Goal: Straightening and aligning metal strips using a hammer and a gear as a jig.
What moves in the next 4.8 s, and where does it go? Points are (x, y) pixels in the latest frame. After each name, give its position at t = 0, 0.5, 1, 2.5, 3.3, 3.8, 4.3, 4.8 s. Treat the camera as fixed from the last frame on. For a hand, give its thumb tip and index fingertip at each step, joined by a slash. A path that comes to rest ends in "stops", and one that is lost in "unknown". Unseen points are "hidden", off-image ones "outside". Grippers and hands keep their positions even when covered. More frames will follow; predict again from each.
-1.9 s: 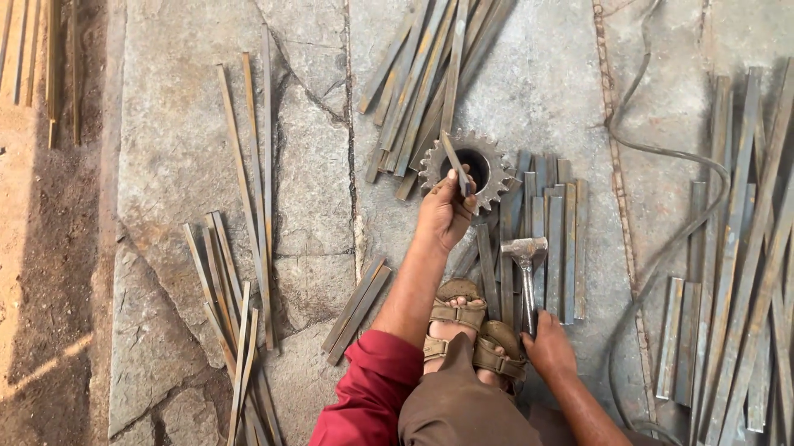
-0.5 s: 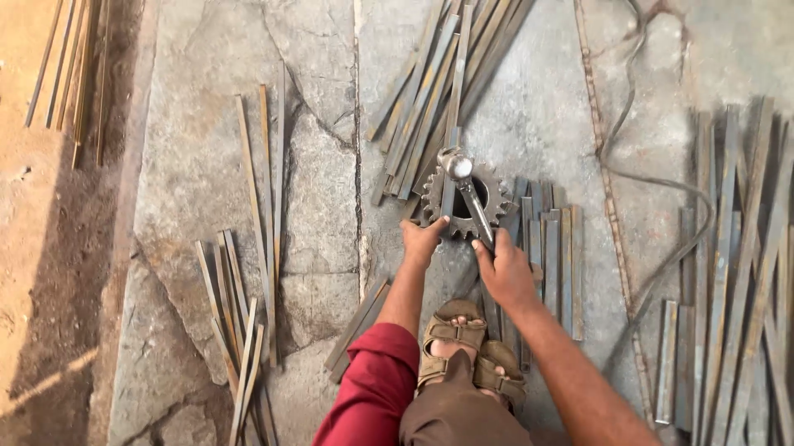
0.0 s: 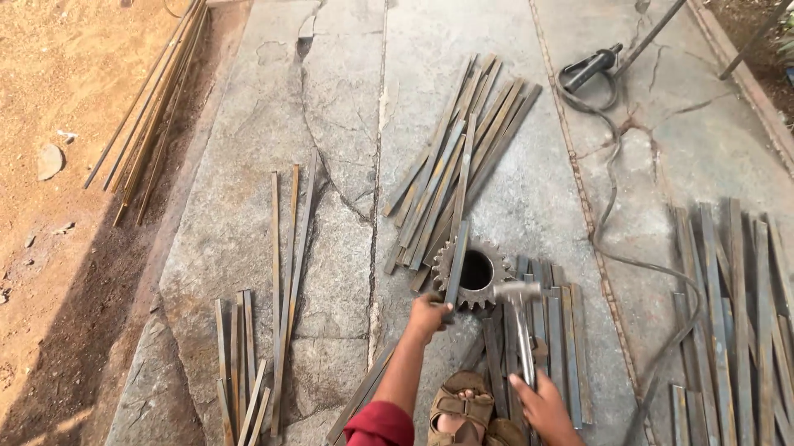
steel hammer: (521, 320) (527, 392) (527, 392) (530, 391) (508, 294) (518, 241) (536, 228) (535, 266)
short blue-grey metal strip: (457, 268) (571, 395) (686, 400) (684, 418) stops
short rusty grey metal strip: (361, 390) (361, 390) (392, 368) (490, 244) (477, 258) (472, 275) (472, 269) (470, 326)
left hand: (451, 304)/(442, 298) outside/(530, 424) (374, 402)/(355, 377) (480, 257)/(492, 260) (467, 294)/(438, 296) (465, 312)/(446, 315) (461, 321)/(454, 316) (456, 366)/(454, 378)
right hand: (513, 378)/(516, 381) (561, 401)/(556, 402) (661, 435)/(694, 440) outside/(559, 442) (510, 337)/(520, 331) (515, 288)/(526, 285) (529, 296)/(537, 297) (545, 327)/(551, 322)

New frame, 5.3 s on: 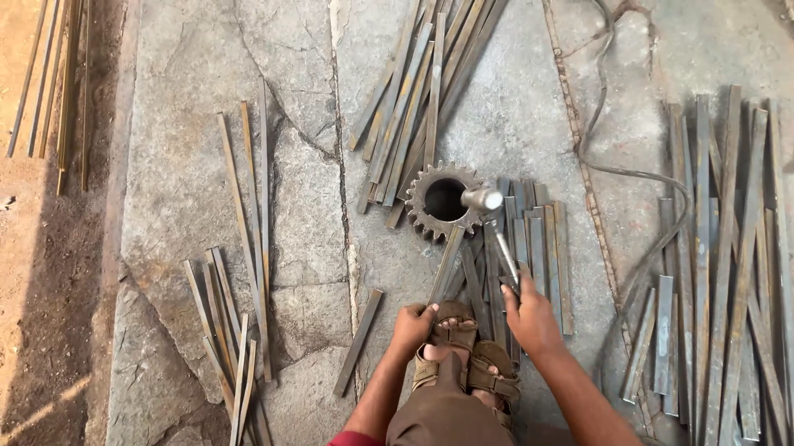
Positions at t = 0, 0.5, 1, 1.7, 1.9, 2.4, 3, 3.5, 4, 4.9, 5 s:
steel hammer: (495, 227) (486, 245) (508, 259) (496, 320) (491, 317) (527, 263) (488, 140) (523, 240) (530, 267) stops
short rusty grey metal strip: (444, 269) (451, 268) (453, 248) (465, 196) (468, 191) (445, 214) (441, 216) (448, 232) (477, 272) (466, 192) (465, 194)
left hand: (435, 305)/(436, 318) (440, 307)/(438, 317) (439, 281)/(440, 281) (460, 200)/(472, 205) (463, 195)/(474, 204) (444, 254)/(438, 262) (434, 257)/(428, 267) (453, 270)/(445, 274) (465, 279)/(476, 287) (465, 202)/(480, 201) (465, 202)/(480, 200)
right hand: (508, 287)/(521, 271) (506, 298)/(519, 281) (519, 315)/(533, 300) (513, 370)/(526, 363) (509, 372)/(524, 367) (531, 338)/(537, 345) (491, 216)/(509, 225) (521, 289)/(533, 295) (484, 276)/(480, 261) (529, 326)/(552, 311) (530, 326)/(551, 313)

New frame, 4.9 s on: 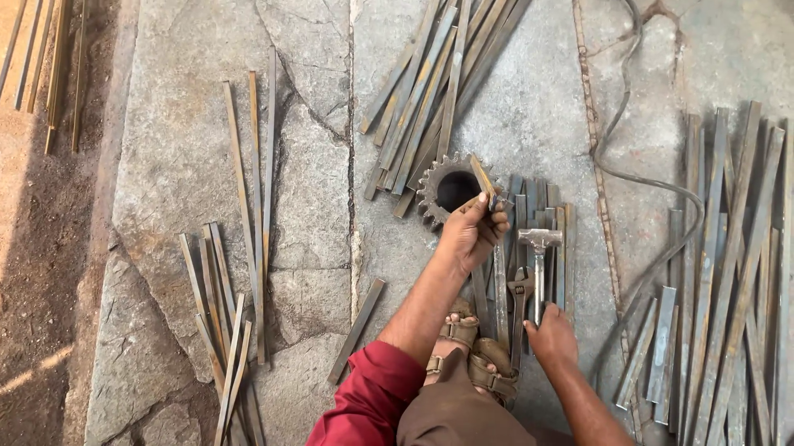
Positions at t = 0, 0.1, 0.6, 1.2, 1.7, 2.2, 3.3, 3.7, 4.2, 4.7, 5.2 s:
steel hammer: (540, 264) (536, 265) (522, 220) (525, 152) (504, 176) (507, 177) (538, 258) (509, 186) (535, 276) (561, 314) (561, 314)
short rusty grey metal strip: (484, 182) (483, 184) (460, 212) (473, 218) (470, 216) (470, 206) (478, 206) (470, 212) (482, 249) (587, 359) (699, 383)
short dark grey metal strip: (356, 331) (356, 331) (356, 331) (356, 331) (356, 331) (356, 331) (356, 331) (356, 331) (356, 331) (356, 331) (371, 313)
left hand: (482, 193)/(497, 193) (482, 193)/(498, 193) (456, 250)/(450, 254) (458, 251)/(450, 263) (454, 254)/(444, 263) (450, 246)/(444, 249) (473, 221)/(472, 229) (456, 240)/(445, 247) (476, 277)/(469, 264) (452, 343)/(446, 330) (352, 337)/(347, 324)
right hand: (527, 322)/(551, 309) (527, 322)/(550, 311) (512, 296)/(514, 297) (516, 214)/(530, 217) (508, 223)/(516, 225) (511, 219)/(519, 215) (536, 319)/(538, 328) (503, 242)/(520, 241) (533, 323)/(530, 338) (576, 349)/(575, 348) (599, 361)/(615, 353)

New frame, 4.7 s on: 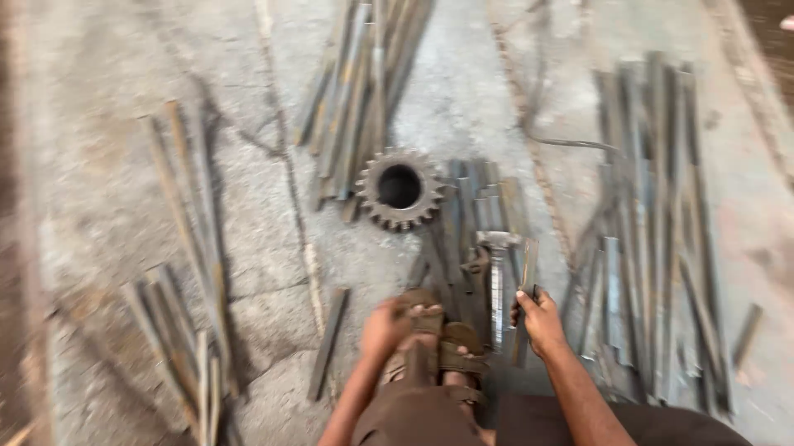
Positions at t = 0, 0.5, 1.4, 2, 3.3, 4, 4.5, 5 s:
steel hammer: (498, 270) (498, 270) (479, 246) (490, 225) (431, 83) (424, 51) (386, 97) (399, 140)
short rusty grey metal strip: (525, 297) (618, 296) stops
short dark grey metal strip: (328, 343) (321, 302) (347, 135) (362, 163) (344, 161) (340, 181) (349, 188) (349, 193)
left hand: (408, 313)/(401, 302) (310, 330)/(302, 319) (388, 151)/(398, 153) (403, 203)/(398, 204) (390, 188)/(373, 193) (390, 212)/(384, 216) (386, 211)/(379, 217) (382, 214)/(377, 219)
right hand: (521, 292)/(520, 292) (542, 298)/(555, 288) (485, 303)/(496, 294) (501, 270)/(498, 274) (447, 177)/(458, 177) (430, 144)/(444, 140) (413, 157)/(426, 153) (427, 179)/(436, 164)

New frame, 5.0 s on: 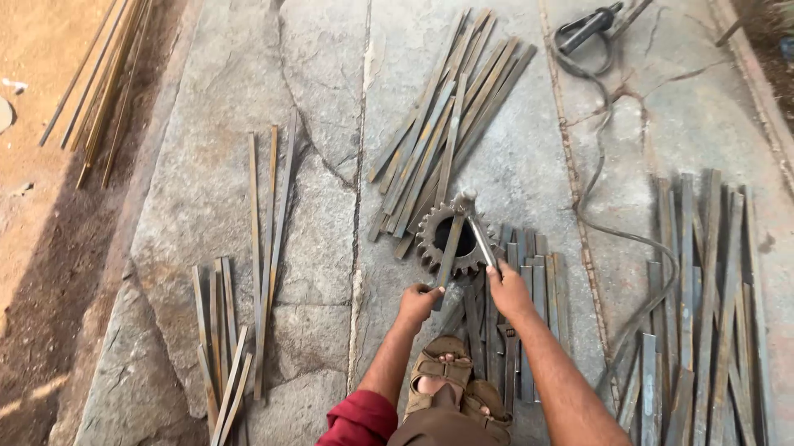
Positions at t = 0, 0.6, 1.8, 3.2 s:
steel hammer: (475, 227) (501, 267) (543, 191) (515, 354)
short dark grey metal strip: (448, 258) (475, 228) (464, 251) (460, 241)
left hand: (441, 289)/(434, 293) (471, 235)/(481, 239) (469, 292)/(466, 300) (429, 251)/(432, 239)
right hand: (492, 265)/(500, 254) (510, 319)/(523, 307) (522, 260)/(526, 261) (514, 394)/(520, 391)

